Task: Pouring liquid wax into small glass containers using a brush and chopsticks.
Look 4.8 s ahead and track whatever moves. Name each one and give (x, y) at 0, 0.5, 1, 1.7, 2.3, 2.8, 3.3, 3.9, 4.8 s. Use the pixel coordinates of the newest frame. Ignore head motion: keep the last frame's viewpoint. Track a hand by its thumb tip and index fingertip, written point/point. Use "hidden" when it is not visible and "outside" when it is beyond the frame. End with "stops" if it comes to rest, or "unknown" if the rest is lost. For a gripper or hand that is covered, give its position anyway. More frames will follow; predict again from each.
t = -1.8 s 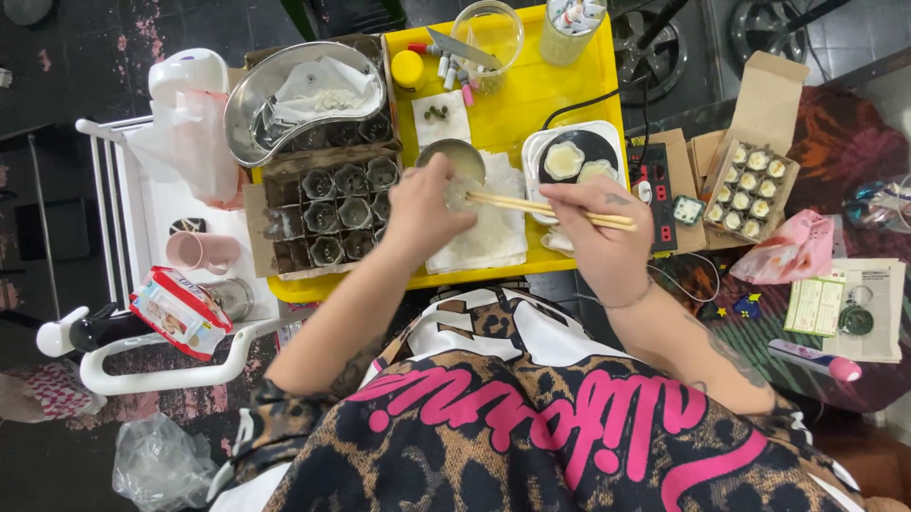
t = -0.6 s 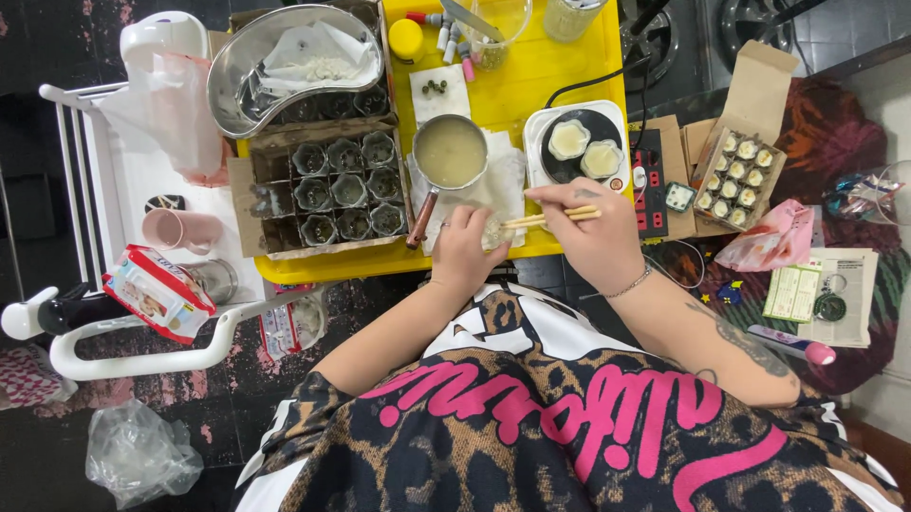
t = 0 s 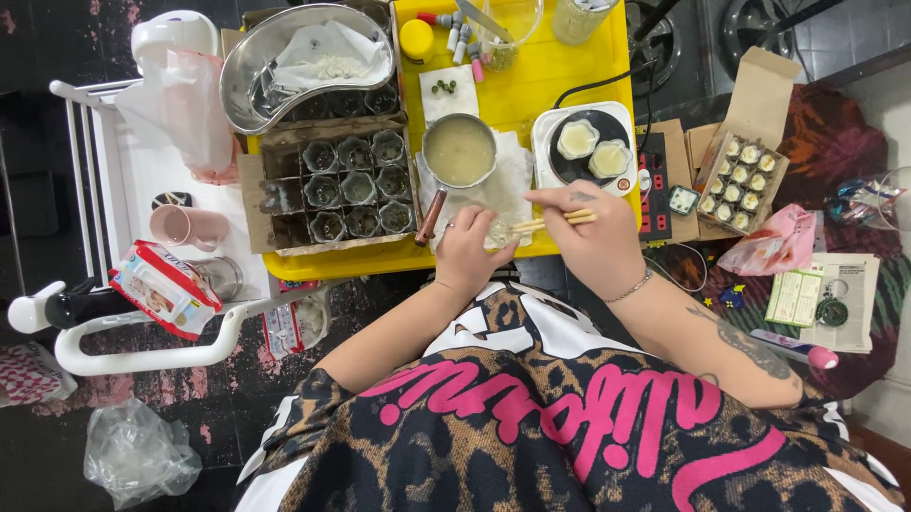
pair of wooden chopsticks: (552, 220) (575, 216) (579, 178) (556, 163) (556, 170) (560, 175) (551, 177) (533, 194) (554, 193)
small faceted glass container: (500, 230) (478, 219) (462, 194) hidden hidden hidden (461, 168) (461, 163) (447, 161)
left hand: (511, 244)/(494, 218) (501, 233)/(478, 200) (480, 219)/(465, 179) (463, 192)/(453, 146) (447, 174)/(460, 139) (448, 175)/(461, 140) (451, 189)/(450, 146) stops
right hand: (548, 210)/(529, 198) (572, 194)/(562, 178) (578, 151)/(568, 130) (568, 144)/(556, 126) (558, 159)/(552, 144) (564, 163)/(561, 148) (549, 178)/(548, 162) (531, 213)/(515, 205) (562, 197)/(563, 181)

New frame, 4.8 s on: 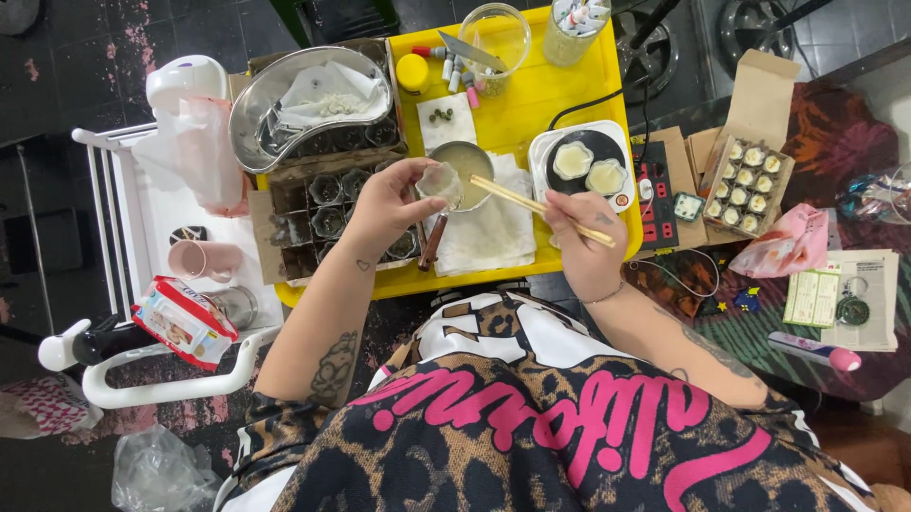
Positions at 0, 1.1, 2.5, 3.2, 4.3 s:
pair of wooden chopsticks: (541, 209) (552, 211) (537, 191) (556, 197) (568, 233)
small faceted glass container: (438, 185) (442, 182) (443, 181) (424, 187) (466, 182)
left hand: (443, 204)/(439, 170) (455, 200)/(434, 174) (443, 211)/(444, 167) (428, 206)/(426, 174) (468, 209)/(465, 164)
right hand: (549, 212)/(549, 197) (571, 211)/(571, 196) (534, 199)/(511, 187) (557, 195)/(557, 179) (575, 252)/(583, 239)

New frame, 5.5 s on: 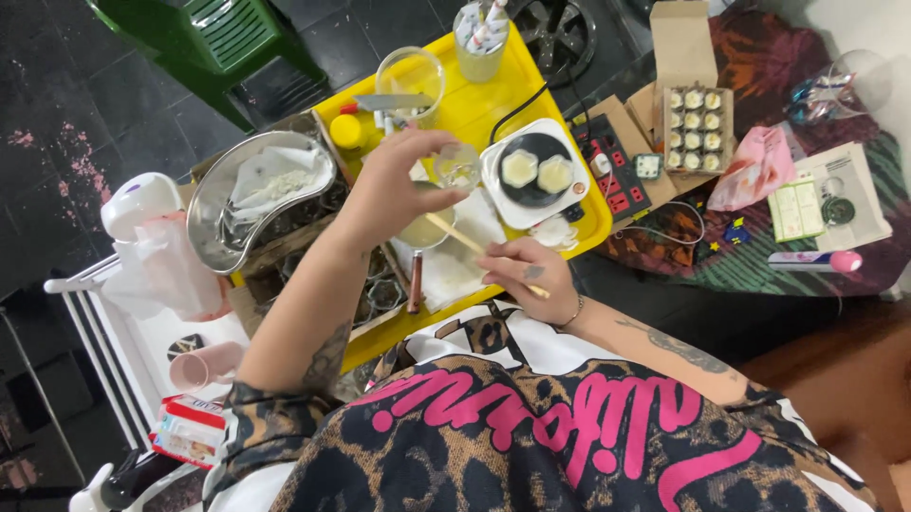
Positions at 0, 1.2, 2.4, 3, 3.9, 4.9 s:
pair of wooden chopsticks: (484, 253) (462, 246) (484, 235) (501, 230) (550, 234) (515, 268)
small faceted glass container: (457, 166) (281, 353) (303, 347) hidden hidden (283, 360)
left hand: (459, 192)/(449, 139) (296, 355)/(257, 358) (319, 337)/(306, 334) (356, 315)/(342, 307) (364, 312)/(351, 304) (388, 305)/(374, 299)
right hand: (488, 279)/(481, 261) (471, 247)/(468, 234) (491, 232)/(491, 213) (526, 228)/(533, 215) (565, 239)/(571, 232) (531, 288)/(522, 285)

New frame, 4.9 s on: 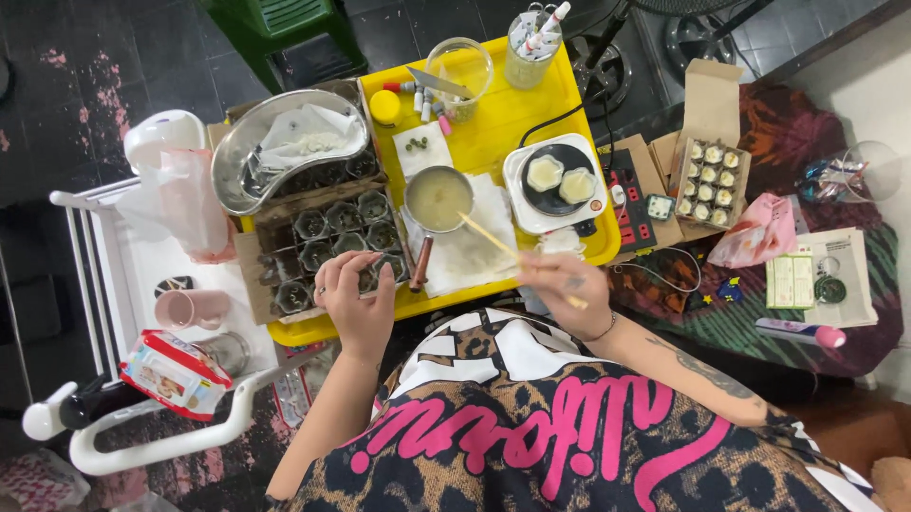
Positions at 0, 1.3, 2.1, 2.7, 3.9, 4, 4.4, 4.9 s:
pair of wooden chopsticks: (520, 259) (638, 212) (494, 271) (492, 272) (478, 270) stops
small glass container with pale wax: (544, 174) (492, 213) (465, 274) stops
left hand: (387, 270)/(375, 260) (495, 231)/(482, 200) (473, 283)/(453, 260) stops
right hand: (530, 281)/(523, 275) (679, 206)/(694, 196) (492, 272)/(483, 264) (484, 276)/(475, 268) (471, 276)/(454, 273) (473, 271)/(454, 268) stops

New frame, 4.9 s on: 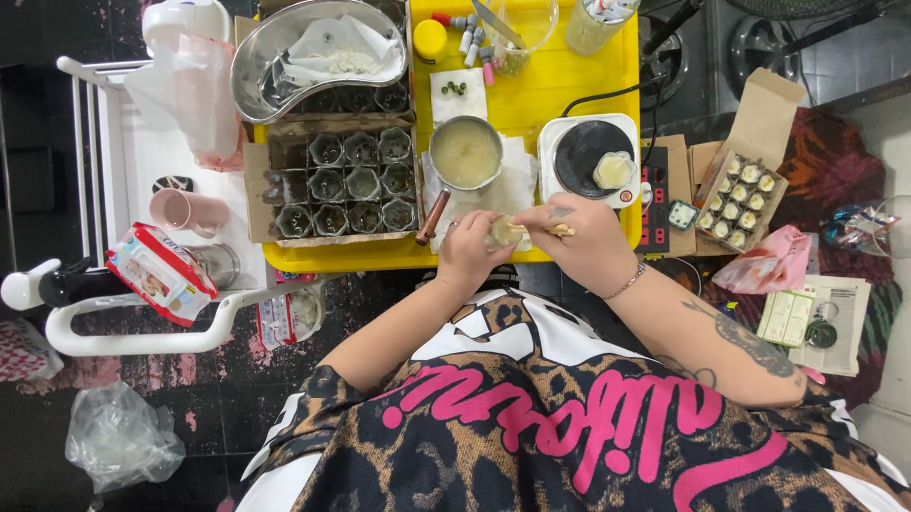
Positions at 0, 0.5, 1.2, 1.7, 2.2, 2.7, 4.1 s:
pair of wooden chopsticks: (541, 228) (531, 236) (592, 220) (672, 120) (666, 127) (668, 128) (671, 182)
small glass container with pale wax: (504, 232) (498, 235) (517, 229) (573, 146) (573, 144) (577, 138) (581, 142)
small glass container with pale wax: (613, 171) (613, 171) (613, 171) (613, 171) (613, 171) (613, 171) (586, 179)
left hand: (510, 245)/(498, 218) (509, 248)/(497, 221) (520, 247)/(510, 212) (558, 175)/(567, 134) (557, 174)/(569, 132) (544, 186)/(573, 117) (601, 205)/(558, 173)
right hand: (528, 230)/(517, 221) (521, 244)/(508, 235) (584, 221)/(572, 203) (655, 109)/(659, 96) (645, 120)/(645, 104) (654, 113)/(654, 102) (663, 171)/(658, 159)

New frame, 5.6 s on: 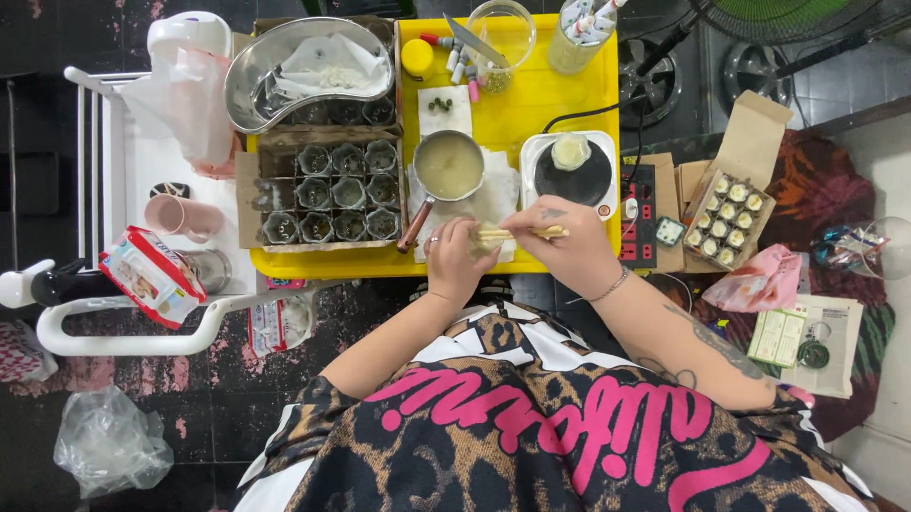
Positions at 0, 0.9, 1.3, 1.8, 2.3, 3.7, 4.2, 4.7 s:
pair of wooden chopsticks: (521, 233) (516, 233) (518, 233) (509, 243) (519, 237) (520, 234) (518, 231) (580, 241)
left hand: (495, 251)/(475, 225) (493, 253)/(477, 225) (492, 249)/(476, 220) (493, 251)/(477, 220) (492, 254)/(476, 223) (495, 252)/(480, 224) (495, 252)/(481, 225) (510, 255)/(494, 224)
right hand: (515, 233)/(507, 225) (507, 236)/(494, 226) (508, 232)/(497, 223) (498, 246)/(484, 235) (505, 247)/(487, 232) (511, 240)/(495, 230) (507, 234)/(493, 224) (581, 237)/(574, 226)

